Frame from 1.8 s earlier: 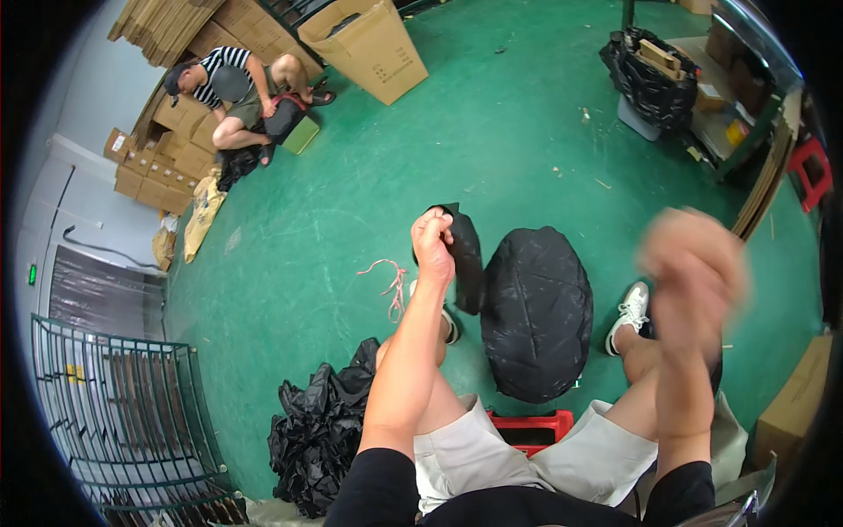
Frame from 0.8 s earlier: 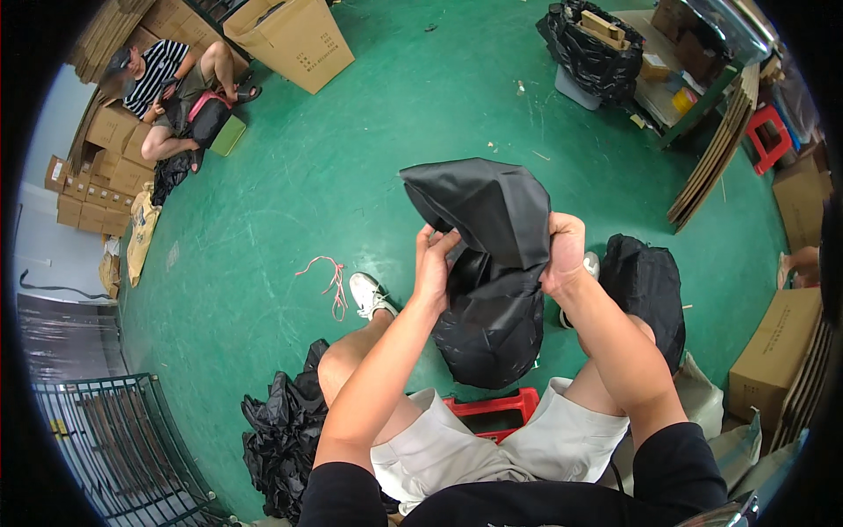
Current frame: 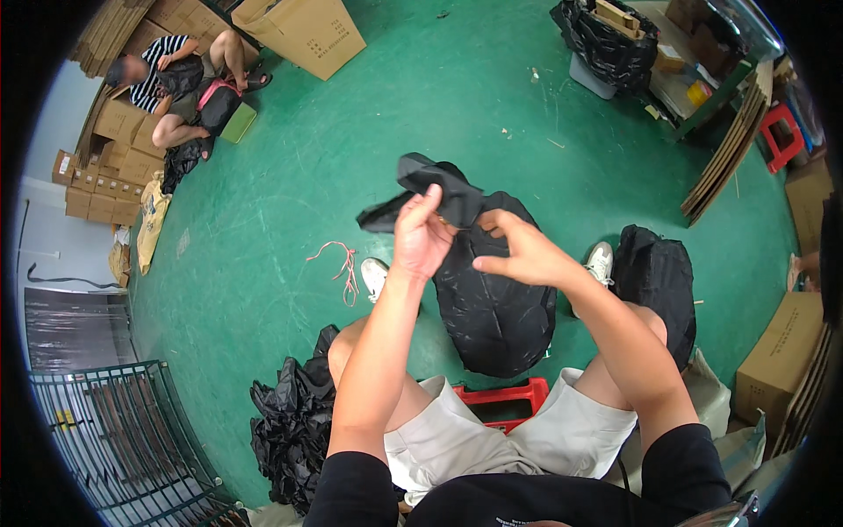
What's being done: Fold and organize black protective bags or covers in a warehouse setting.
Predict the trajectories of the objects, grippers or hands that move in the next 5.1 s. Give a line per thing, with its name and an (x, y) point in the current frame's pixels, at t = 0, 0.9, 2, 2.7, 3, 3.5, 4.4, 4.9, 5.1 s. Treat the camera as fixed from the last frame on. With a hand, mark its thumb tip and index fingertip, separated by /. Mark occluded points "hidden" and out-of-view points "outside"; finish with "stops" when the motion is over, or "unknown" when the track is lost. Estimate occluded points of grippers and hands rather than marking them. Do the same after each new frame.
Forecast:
black fabric cover: (435, 191) (499, 210) (476, 208) (486, 218) (466, 237) (473, 232) (480, 219) (516, 215) (508, 224)
left hand: (429, 188)/(449, 183) (466, 197)/(469, 176) (437, 196)/(446, 202) (421, 200)/(423, 192) (389, 191)/(421, 192) (387, 209)/(412, 188) (349, 182)/(403, 180) (393, 216)/(435, 189) (407, 223)/(421, 181)
right hand: (481, 256)/(486, 220) (525, 182)/(513, 193) (513, 213)/(522, 185) (511, 213)/(506, 188) (518, 204)/(519, 190) (520, 199)/(510, 196) (546, 199)/(529, 194) (590, 161)/(572, 158) (589, 161)/(564, 150)

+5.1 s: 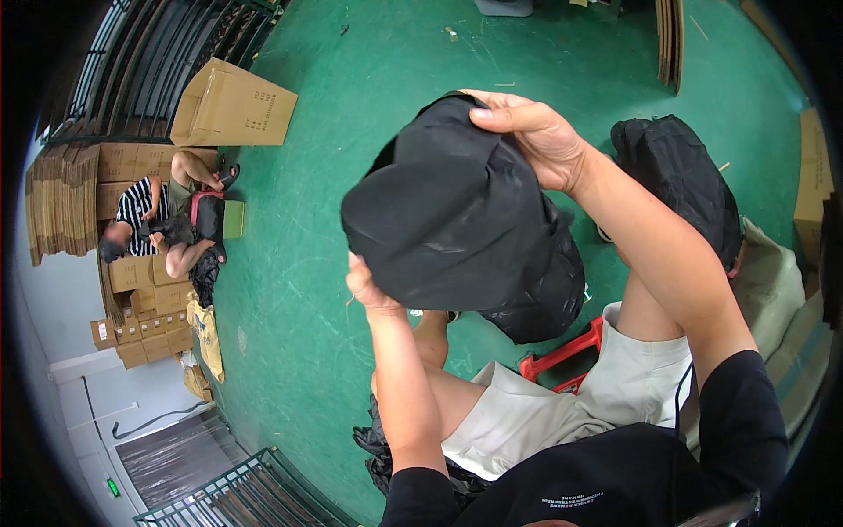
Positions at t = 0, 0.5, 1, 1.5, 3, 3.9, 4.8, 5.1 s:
black fabric cover: (448, 211) (420, 200) (447, 182) (414, 208) (431, 176) (509, 221) (510, 230) (512, 232)
left hand: (366, 255)/(368, 208) (329, 242)/(327, 212) (373, 220)/(407, 200) (351, 229)/(376, 195) (348, 197)/(366, 176) (473, 261)/(471, 265) (495, 294)/(498, 302) (499, 299)/(503, 309)
right hand: (476, 108)/(446, 113) (461, 146)/(430, 143) (467, 133)/(446, 149) (457, 153)/(449, 143) (434, 130)/(432, 133) (564, 209)/(567, 216) (565, 249)/(574, 243) (573, 251)/(579, 255)

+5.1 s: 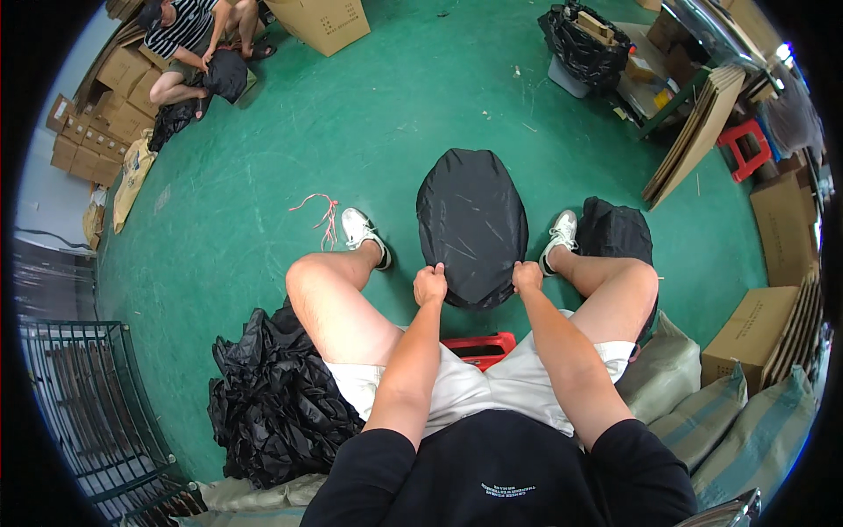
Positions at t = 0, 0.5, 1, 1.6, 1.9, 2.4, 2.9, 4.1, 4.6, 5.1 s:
black fabric cover: (472, 227) (468, 226) (462, 229) (457, 236) (465, 227) (477, 236) stops
black fabric cover: hidden hidden hidden hidden hidden hidden (334, 398) (215, 338) (412, 101) (509, 114)
left hand: (440, 263)/(437, 276) (437, 266)/(430, 280) (423, 276)/(418, 295) (427, 275)/(423, 293) (432, 281)/(429, 296) (353, 270)/(357, 270) (346, 401)/(332, 411) (188, 338)/(201, 332) (475, 145)/(466, 139) (506, 142)/(499, 124)
right hand: (517, 261)/(518, 269) (507, 202)/(527, 186) (498, 181)/(502, 184) (504, 185)/(499, 198) (499, 204)/(508, 190) (559, 222)/(561, 220) (639, 231)/(639, 242) (548, 195)/(548, 193) (483, 133)/(458, 142) (525, 107)/(519, 109)

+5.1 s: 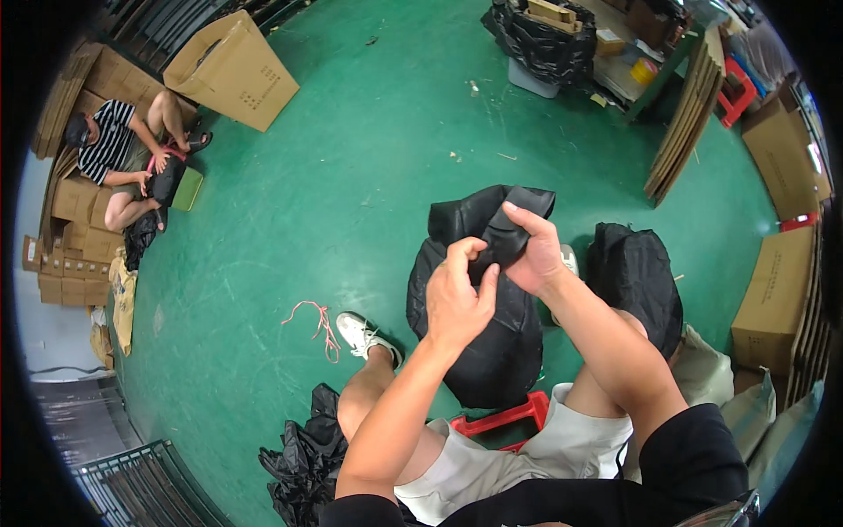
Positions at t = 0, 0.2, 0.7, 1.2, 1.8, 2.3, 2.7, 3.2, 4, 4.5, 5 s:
black fabric cover: (490, 221) (478, 229) (464, 251) (464, 278) (455, 276) (449, 292) (445, 252) (450, 254) (461, 268) (464, 205) (466, 291)
left hand: (494, 266)/(480, 244) (456, 260)/(454, 246) (503, 300)/(509, 292) (439, 263)/(434, 229) (416, 255)/(421, 270) (348, 236)/(384, 235) (330, 237)/(355, 227) (353, 249)/(376, 230) (363, 228)/(392, 213) (388, 207)/(409, 192) (445, 320)/(441, 328)
right hand: (509, 204)/(502, 209) (502, 211)/(484, 217) (481, 245)/(478, 233) (452, 265)/(448, 273) (497, 239)/(491, 227) (508, 229)/(487, 238) (548, 234)/(496, 201) (542, 183)/(488, 205) (513, 207)/(495, 211) (542, 155)/(523, 152) (526, 281)/(530, 285)

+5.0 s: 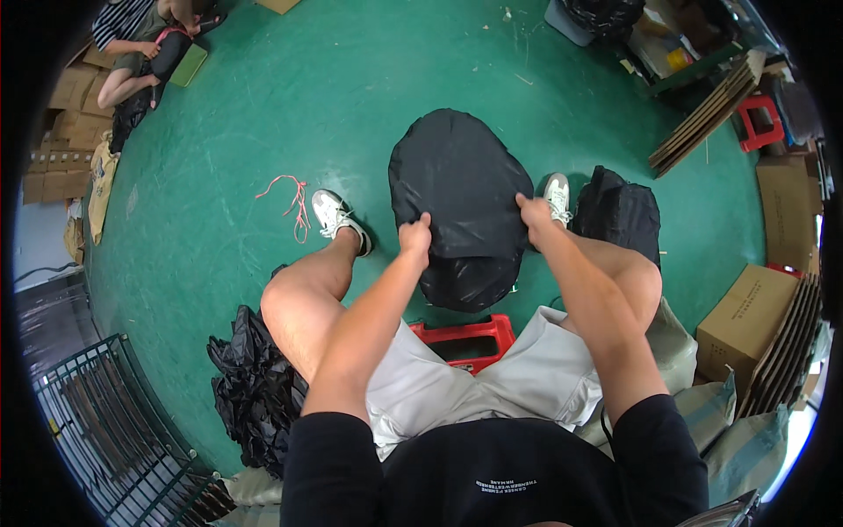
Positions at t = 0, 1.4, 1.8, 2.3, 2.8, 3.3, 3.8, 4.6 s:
black fabric cover: (458, 187) (469, 210) (463, 208) (466, 218) (462, 219) (463, 217) (457, 202) (460, 216)
left hand: (430, 211)/(423, 221) (460, 146)/(446, 121) (447, 119)/(447, 141) (424, 197)/(403, 201) (440, 248)/(404, 229) (460, 136)/(438, 104) (517, 221)/(503, 207) (479, 285)/(460, 256)
right hand: (521, 193)/(524, 201) (498, 265)/(506, 279) (499, 272)/(505, 283) (505, 267)/(506, 276) (511, 259)/(515, 269) (592, 191)/(592, 189) (584, 197)/(585, 187) (562, 193)/(563, 187)

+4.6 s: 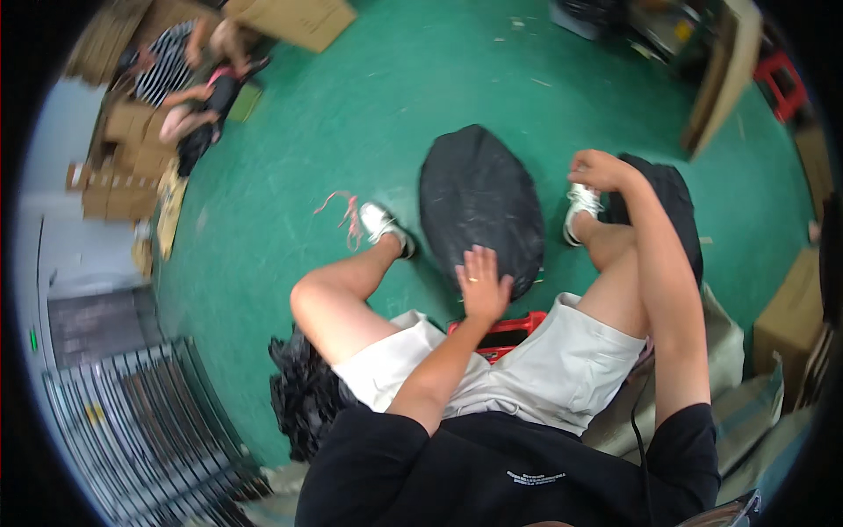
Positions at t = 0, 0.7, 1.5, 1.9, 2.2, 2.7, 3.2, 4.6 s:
black fabric cover: hidden hidden (326, 352) (247, 269) (316, 127) (483, 96) (439, 104) (439, 115)
left hand: (508, 279)/(488, 251) (301, 347)/(299, 347) (318, 350)/(321, 350) (249, 280)/(249, 278) (336, 176)/(330, 179) (448, 115)/(438, 108) (385, 100)/(404, 87) (337, 102)/(368, 93)
right hand: (572, 180)/(576, 175) (619, 159)/(620, 163) (635, 177)/(639, 181) (586, 166)/(589, 167) (483, 152)/(469, 152) (475, 123)/(472, 118) (468, 120)/(454, 95) (518, 88)/(504, 90)

